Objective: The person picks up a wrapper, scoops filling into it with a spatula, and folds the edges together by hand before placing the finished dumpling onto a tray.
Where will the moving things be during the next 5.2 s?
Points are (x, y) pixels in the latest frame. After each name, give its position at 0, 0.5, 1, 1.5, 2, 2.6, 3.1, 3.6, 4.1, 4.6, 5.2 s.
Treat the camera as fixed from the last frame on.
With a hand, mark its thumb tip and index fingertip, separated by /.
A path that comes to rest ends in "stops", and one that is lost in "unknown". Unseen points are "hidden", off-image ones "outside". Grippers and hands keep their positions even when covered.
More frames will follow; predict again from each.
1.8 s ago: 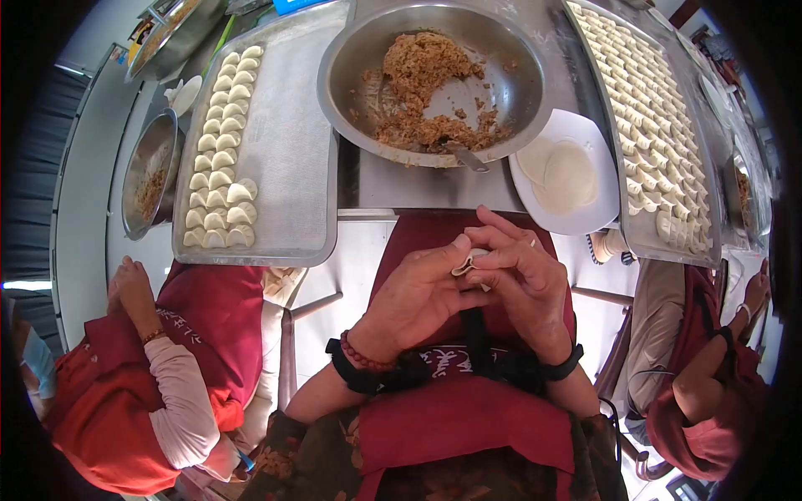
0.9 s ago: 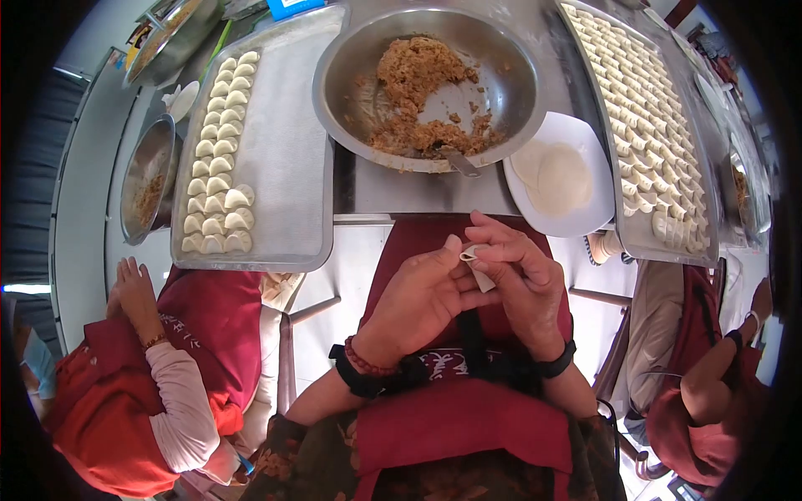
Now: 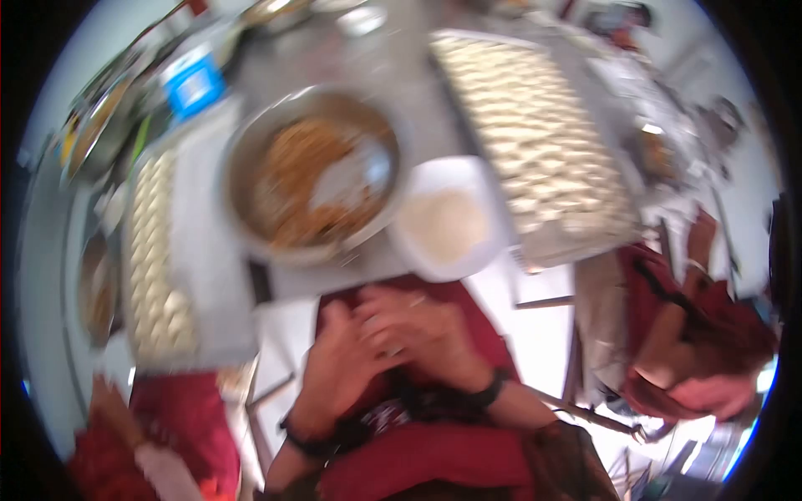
left hand: (332, 303)/(386, 298) (331, 304)/(375, 307) (334, 302)/(391, 308) (335, 301)/(390, 302) (340, 298)/(391, 302) (342, 279)/(414, 279) (350, 283)/(412, 280) (373, 299)/(406, 285) (366, 299)/(402, 280) (353, 296)/(394, 274) (366, 300)/(399, 281)
right hand: (386, 328)/(373, 326) (382, 334)/(373, 327) (386, 342)/(381, 330) (391, 334)/(380, 325) (397, 333)/(386, 325) (404, 309)/(394, 298) (403, 312)/(397, 307) (398, 320)/(393, 304) (399, 323)/(391, 296) (395, 322)/(392, 288) (396, 320)/(392, 304)

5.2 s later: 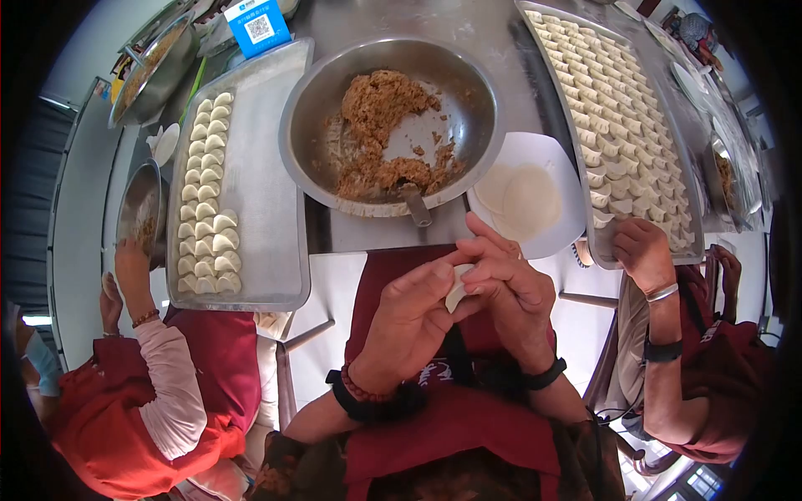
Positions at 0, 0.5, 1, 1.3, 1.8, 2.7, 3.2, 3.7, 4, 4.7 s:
folded white dumpling: (459, 287) (449, 295) (451, 301) (455, 300) (462, 298) (453, 292) (428, 296) (334, 291) (264, 287) (284, 280)
left hand: (439, 264)/(473, 250) (424, 257)/(476, 272) (428, 257)/(470, 277) (425, 255)/(472, 276) (428, 243)/(480, 275) (430, 251)/(479, 266) (409, 260)/(449, 272) (362, 276)/(393, 272) (375, 324)/(376, 289) (374, 282)/(406, 266)
right hand: (462, 290)/(463, 272) (453, 304)/(449, 300) (449, 325)/(447, 317) (448, 325)/(445, 313) (468, 310)/(467, 301) (468, 303)/(464, 284) (442, 298)/(435, 286) (340, 283)/(328, 275) (259, 279)/(259, 274) (314, 296)/(304, 288)

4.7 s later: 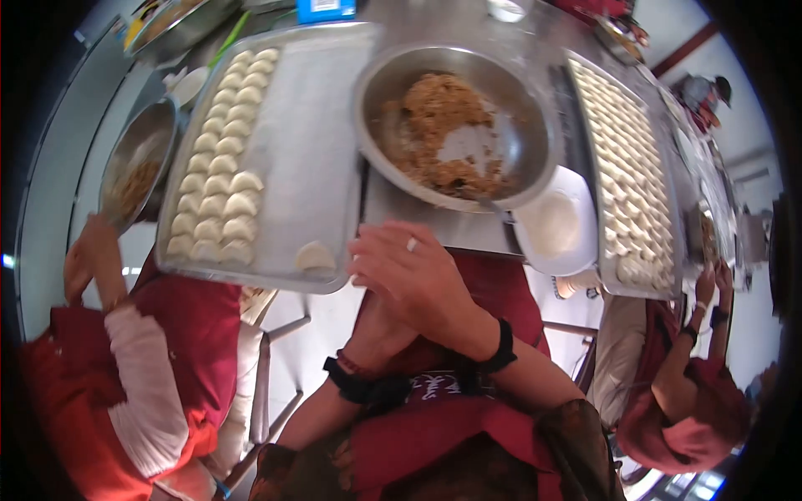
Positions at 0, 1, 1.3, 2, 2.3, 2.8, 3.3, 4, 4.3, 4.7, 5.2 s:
round dumpling wrapper: (556, 224) (556, 224) (550, 222) (583, 234) (524, 272) (492, 287) (491, 298) (463, 278) (453, 270) (444, 265) (435, 251)
metal filling spatula: (499, 210) (499, 210) (499, 210) (499, 210) (499, 210) (499, 210) (499, 210) (499, 210) (478, 193) (509, 191) (500, 159)
left hand: (415, 276)/(442, 266) (470, 262)/(493, 272) (490, 263)/(507, 276) (495, 260)/(512, 273) (514, 262)/(527, 260) (489, 276)/(501, 268) (490, 290)/(500, 285) (464, 260)/(481, 257) (443, 247)/(466, 245) (434, 244)/(457, 241) (406, 220)/(447, 225)
right hand: (367, 279)/(359, 268) (561, 227)/(562, 217) (551, 228)/(552, 217) (620, 228)/(606, 212) (578, 250)/(546, 231) (527, 272)/(523, 242) (512, 272)/(499, 267) (497, 230)/(519, 190) (483, 216)/(493, 204) (522, 199)/(523, 188) (526, 172)/(520, 160)

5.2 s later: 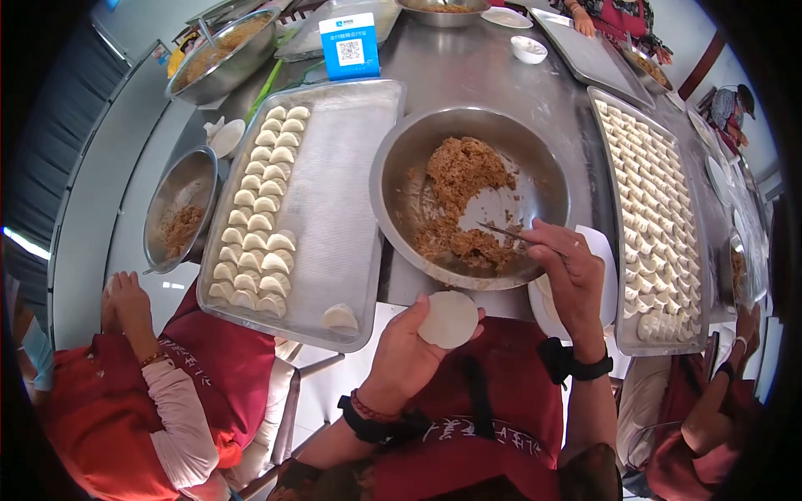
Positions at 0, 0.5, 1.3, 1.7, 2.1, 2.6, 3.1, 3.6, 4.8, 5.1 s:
round dumpling wrapper: (447, 319) (444, 309) (436, 299) (435, 295) (431, 308) (432, 314) (430, 310) (423, 298) (411, 290) (412, 300)
metal filling spatula: (511, 234) (502, 261) (496, 264) (501, 273) (487, 303) (461, 340) (453, 337) (501, 273) (466, 282) (446, 320)
left hand: (420, 293)/(460, 296) (417, 283)/(453, 276) (405, 275)/(438, 262) (400, 271)/(438, 257) (389, 283)/(439, 273) (392, 292)/(435, 287) (385, 285)/(441, 281) (379, 276)/(427, 267) (365, 268)/(417, 258) (363, 276)/(419, 268)
right hand: (535, 248)/(530, 236) (504, 273)/(500, 263) (501, 275)/(496, 267) (528, 274)/(513, 267) (531, 322)/(519, 307) (479, 387)/(477, 378) (478, 381)/(476, 370) (505, 287)/(502, 271) (507, 306)/(501, 290) (469, 357)/(464, 354)

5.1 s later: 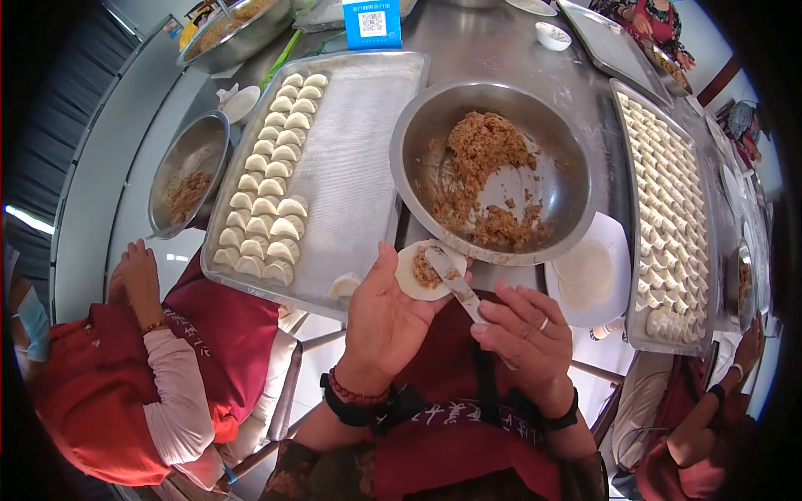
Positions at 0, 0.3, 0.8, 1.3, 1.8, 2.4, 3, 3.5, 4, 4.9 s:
round dumpling wrapper: (430, 271) (434, 278) (452, 290) (482, 309) (499, 331) (505, 339) (508, 346) (509, 349) (510, 345) (506, 356)
metal filling spatula: (464, 294) (475, 310) (546, 257) (535, 257) stops
left hand: (380, 243)/(438, 238) (386, 252)/(442, 249) (406, 262)/(459, 261) (433, 273)/(492, 278) (454, 289)/(511, 296) (462, 294)/(521, 308) (520, 361)/(524, 323) (517, 354)/(524, 328) (503, 356)/(516, 319) (517, 368)/(526, 328)
right hand: (486, 334)/(482, 330) (497, 360)/(500, 352) (558, 274)/(563, 264) (558, 282)/(571, 261) (523, 359)/(539, 333) (520, 365)/(528, 352) (519, 354)/(522, 344) (520, 344)/(528, 319) (541, 346)/(519, 318) (529, 353)/(533, 336)

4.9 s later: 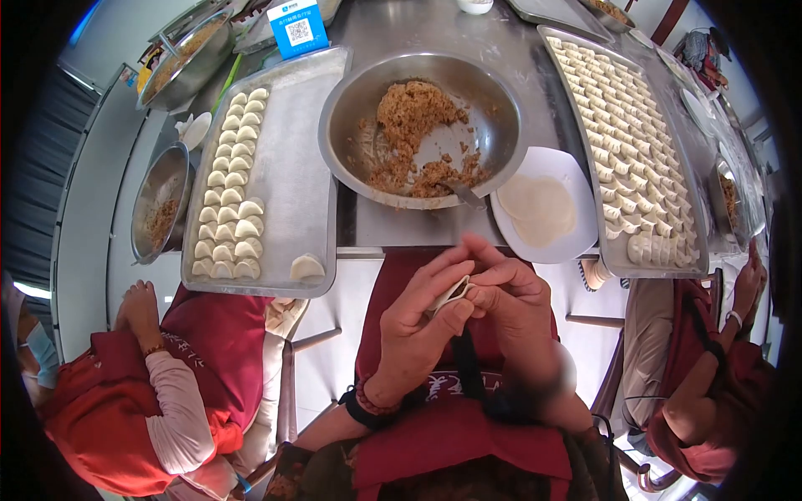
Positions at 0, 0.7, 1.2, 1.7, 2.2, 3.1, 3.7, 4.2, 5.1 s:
round dumpling wrapper: (451, 296) (464, 296) (465, 302) (458, 306) (458, 313) (459, 316) (454, 298) (454, 299) (463, 289)
left hand: (465, 306)/(466, 263) (469, 303)/(466, 256) (477, 310)/(480, 268) (426, 269)/(473, 269) (443, 304)/(472, 289) (454, 302)/(475, 304) (420, 262)/(476, 275) (436, 269)/(472, 271) (430, 265)/(469, 267)
right hand: (477, 289)/(476, 271) (477, 292)/(473, 286) (475, 299)/(467, 278) (473, 299)/(472, 289) (470, 306)/(471, 295) (461, 317)/(457, 297) (463, 300)/(460, 284) (461, 305)/(463, 291) (465, 295)/(470, 276)

